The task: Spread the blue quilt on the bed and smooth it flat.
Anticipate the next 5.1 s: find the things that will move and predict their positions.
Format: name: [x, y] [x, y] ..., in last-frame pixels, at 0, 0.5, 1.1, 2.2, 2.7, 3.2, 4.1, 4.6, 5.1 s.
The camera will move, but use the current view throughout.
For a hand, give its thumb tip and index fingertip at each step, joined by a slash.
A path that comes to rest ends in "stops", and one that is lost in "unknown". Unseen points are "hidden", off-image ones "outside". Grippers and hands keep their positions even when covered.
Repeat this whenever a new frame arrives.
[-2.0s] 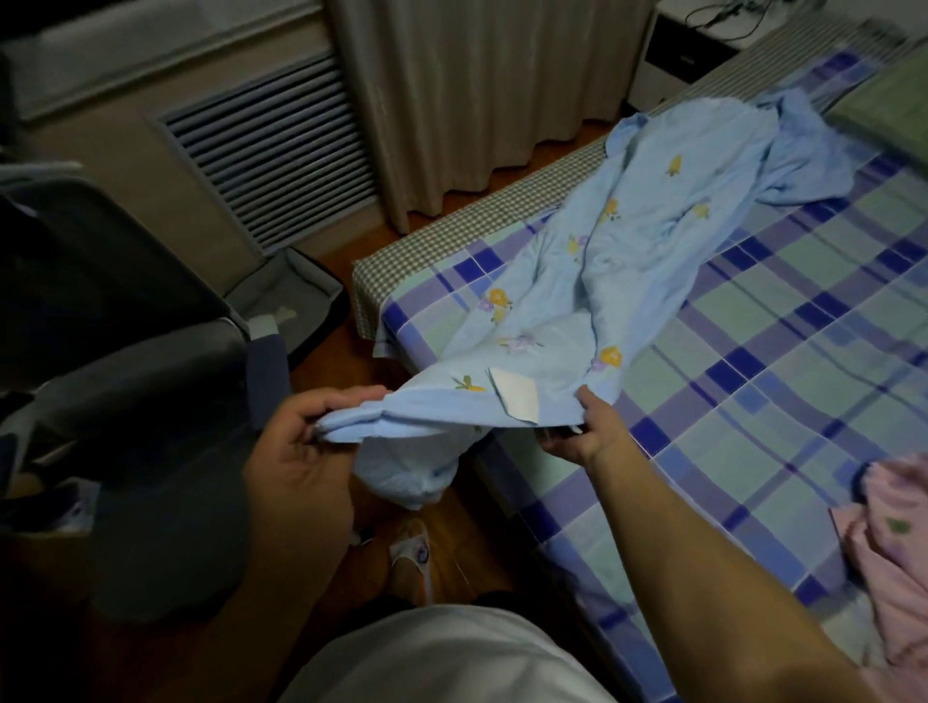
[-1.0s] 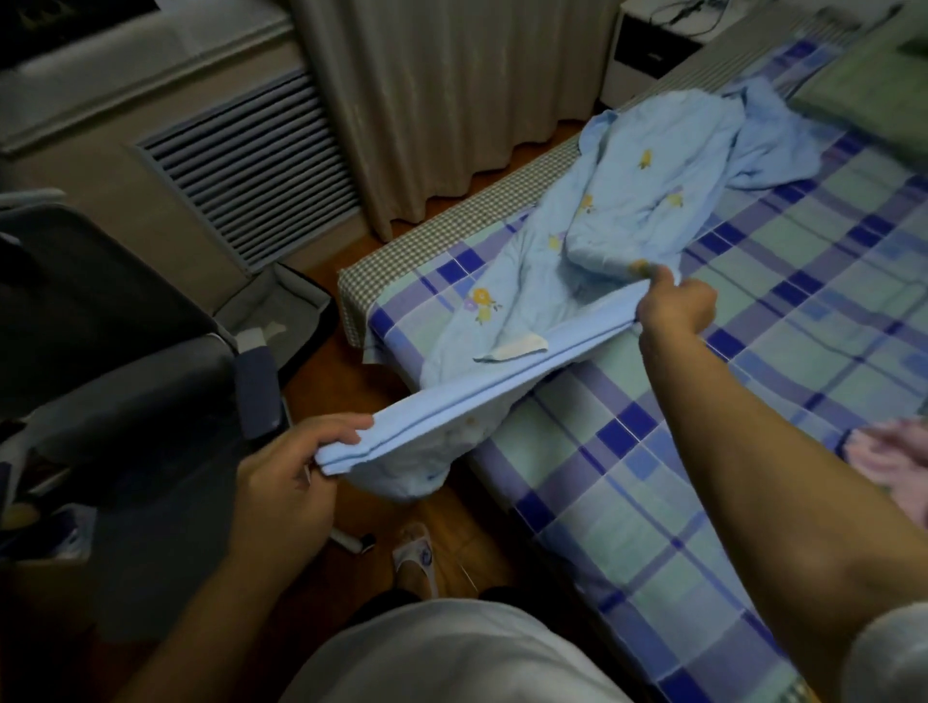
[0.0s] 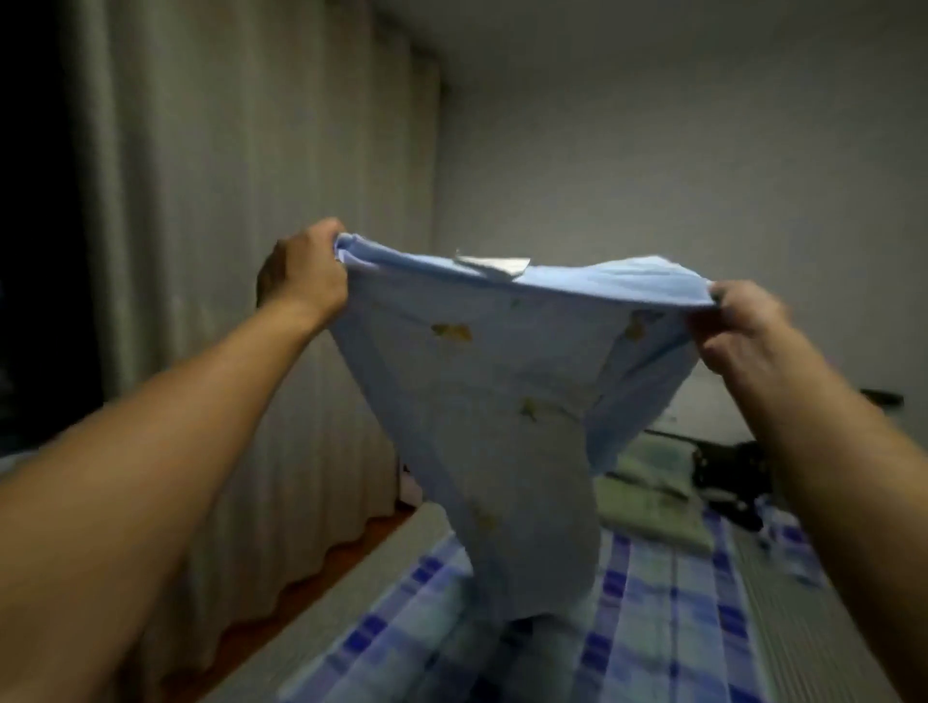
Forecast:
light blue floral quilt: [515, 420] [406, 469] outside outside outside [367, 652] outside outside outside
left hand: [335, 254]/[341, 258] [241, 344]/[255, 330] outside outside outside [153, 628]/[163, 607] outside outside [328, 690]/[329, 700]
right hand: [699, 295]/[699, 282] [522, 461]/[519, 446] outside outside outside outside/[438, 696] outside outside outside

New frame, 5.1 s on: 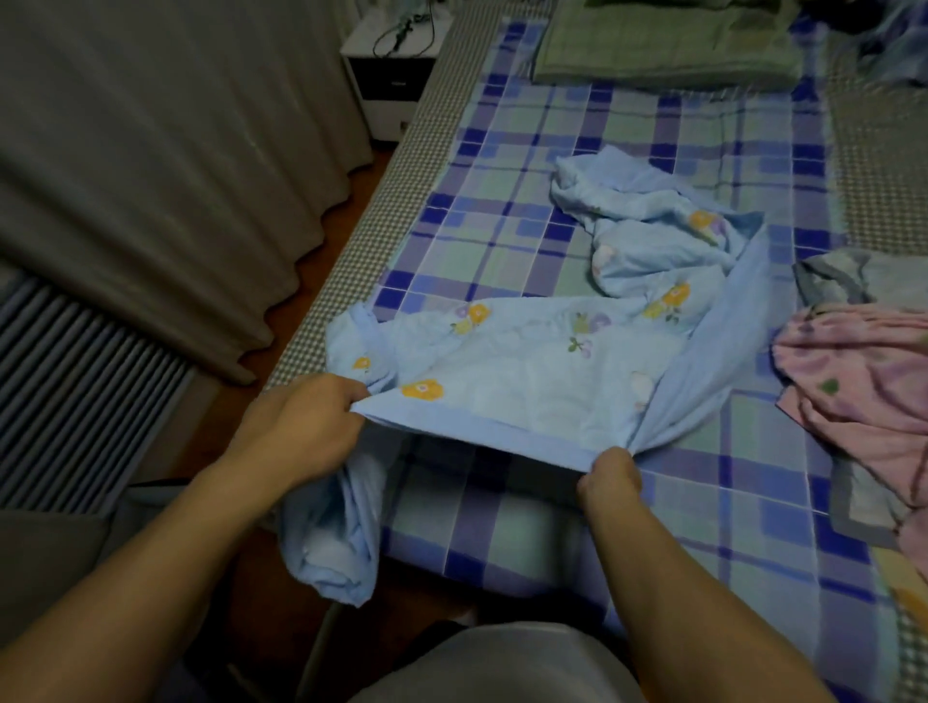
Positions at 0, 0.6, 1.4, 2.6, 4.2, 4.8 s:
light blue floral quilt: [573, 355] [557, 356] [556, 342] [532, 402] [542, 431] outside
left hand: [371, 410]/[378, 407] [369, 393]/[378, 381] [286, 402]/[298, 410] [364, 569]/[370, 561] [343, 535]/[343, 534] outside
right hand: [612, 458]/[606, 461] [568, 436]/[543, 431] [634, 333]/[618, 332] [762, 402]/[753, 391] [740, 563]/[722, 554] unknown

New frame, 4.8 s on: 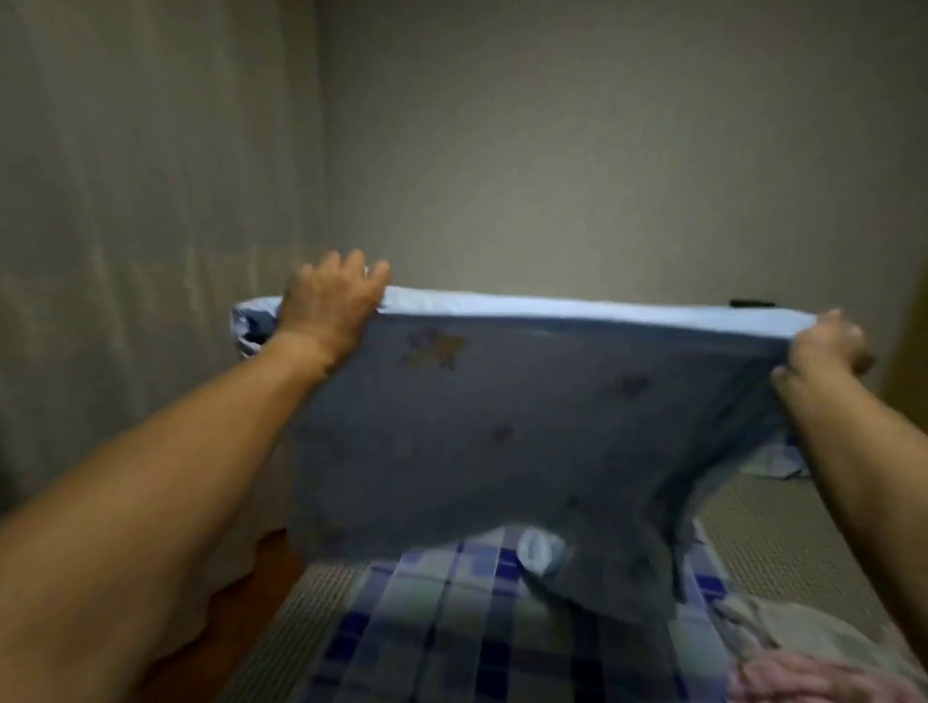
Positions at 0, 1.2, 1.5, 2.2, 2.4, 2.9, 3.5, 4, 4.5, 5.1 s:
light blue floral quilt: [529, 428] outside outside outside outside outside outside outside outside outside
left hand: [350, 303]/[358, 291] outside outside outside outside outside outside outside outside outside
right hand: [786, 326]/[788, 341] outside outside outside outside outside outside outside outside outside

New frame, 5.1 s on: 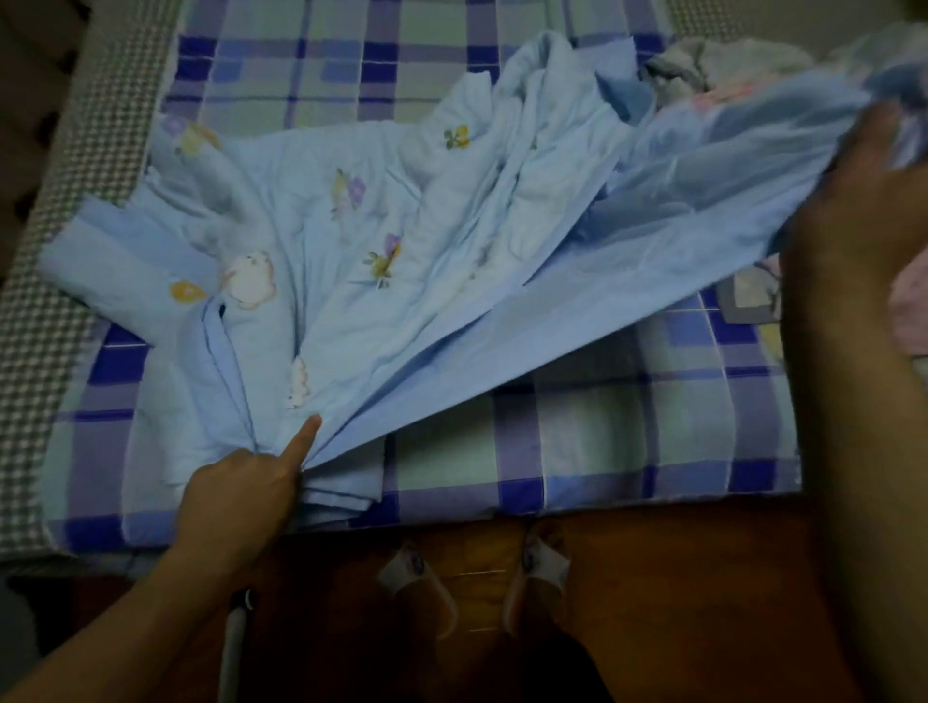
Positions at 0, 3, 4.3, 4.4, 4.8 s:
light blue floral quilt: [406, 268] [452, 173] [432, 297] [443, 296] [427, 307]
left hand: [269, 534]/[302, 438] [214, 344]/[253, 277] [301, 604]/[312, 538] [310, 557]/[311, 533] [298, 571]/[310, 528]
right hand: [844, 183]/[835, 182] outside [815, 280]/[813, 303] outside [696, 407]/[691, 394]

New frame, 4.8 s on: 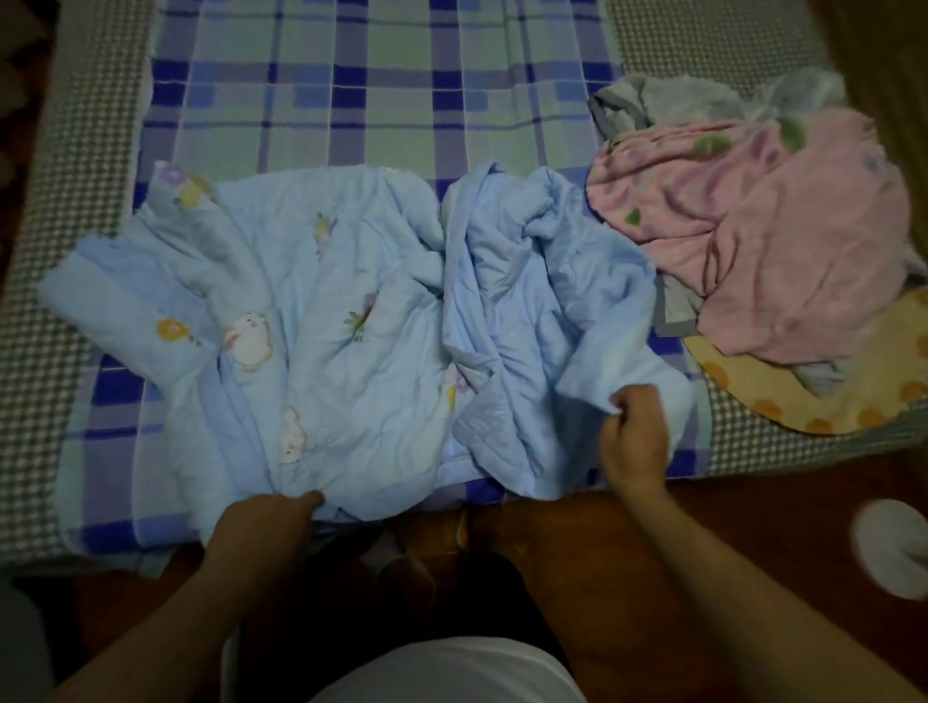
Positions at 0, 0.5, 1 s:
light blue floral quilt: [399, 341] [384, 340] [377, 339]
left hand: [298, 563]/[306, 528] [293, 588]/[309, 533] [293, 587]/[309, 533]
right hand: [618, 420]/[614, 410] [481, 428]/[490, 399] [495, 471]/[498, 427]

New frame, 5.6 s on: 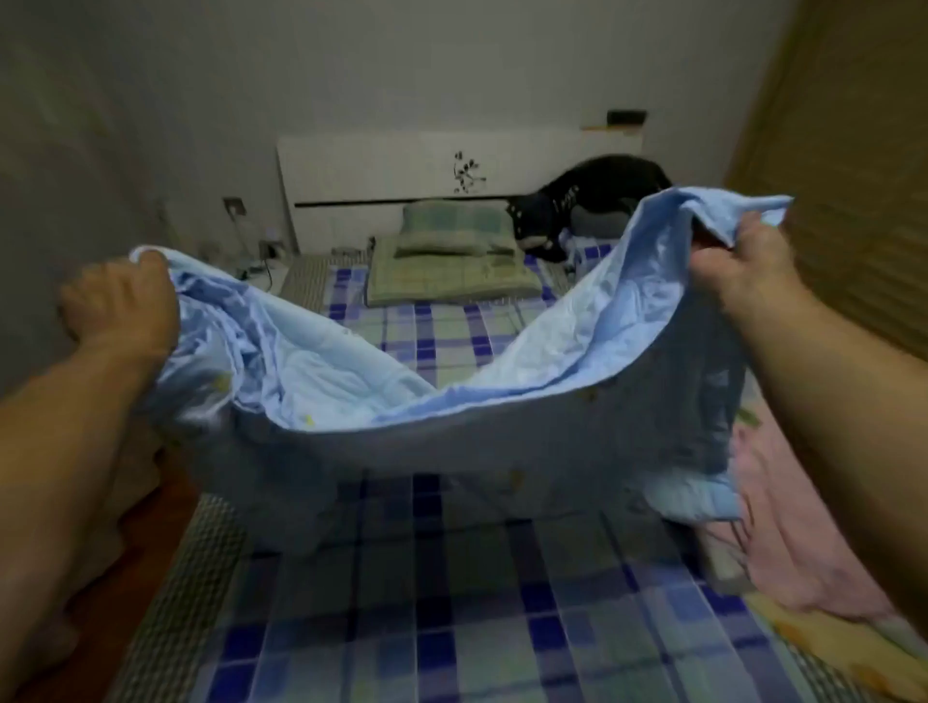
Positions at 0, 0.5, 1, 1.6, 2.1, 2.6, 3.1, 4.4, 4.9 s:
light blue floral quilt: [435, 435] [436, 417] [463, 530] [427, 541] [427, 545] [422, 550] [434, 548] [522, 521] hidden
left hand: [154, 299]/[142, 284] [188, 473]/[199, 446] outside outside/[251, 699] outside/[262, 681] outside/[260, 686] [316, 687]/[343, 641] [453, 647]/[450, 636] unknown

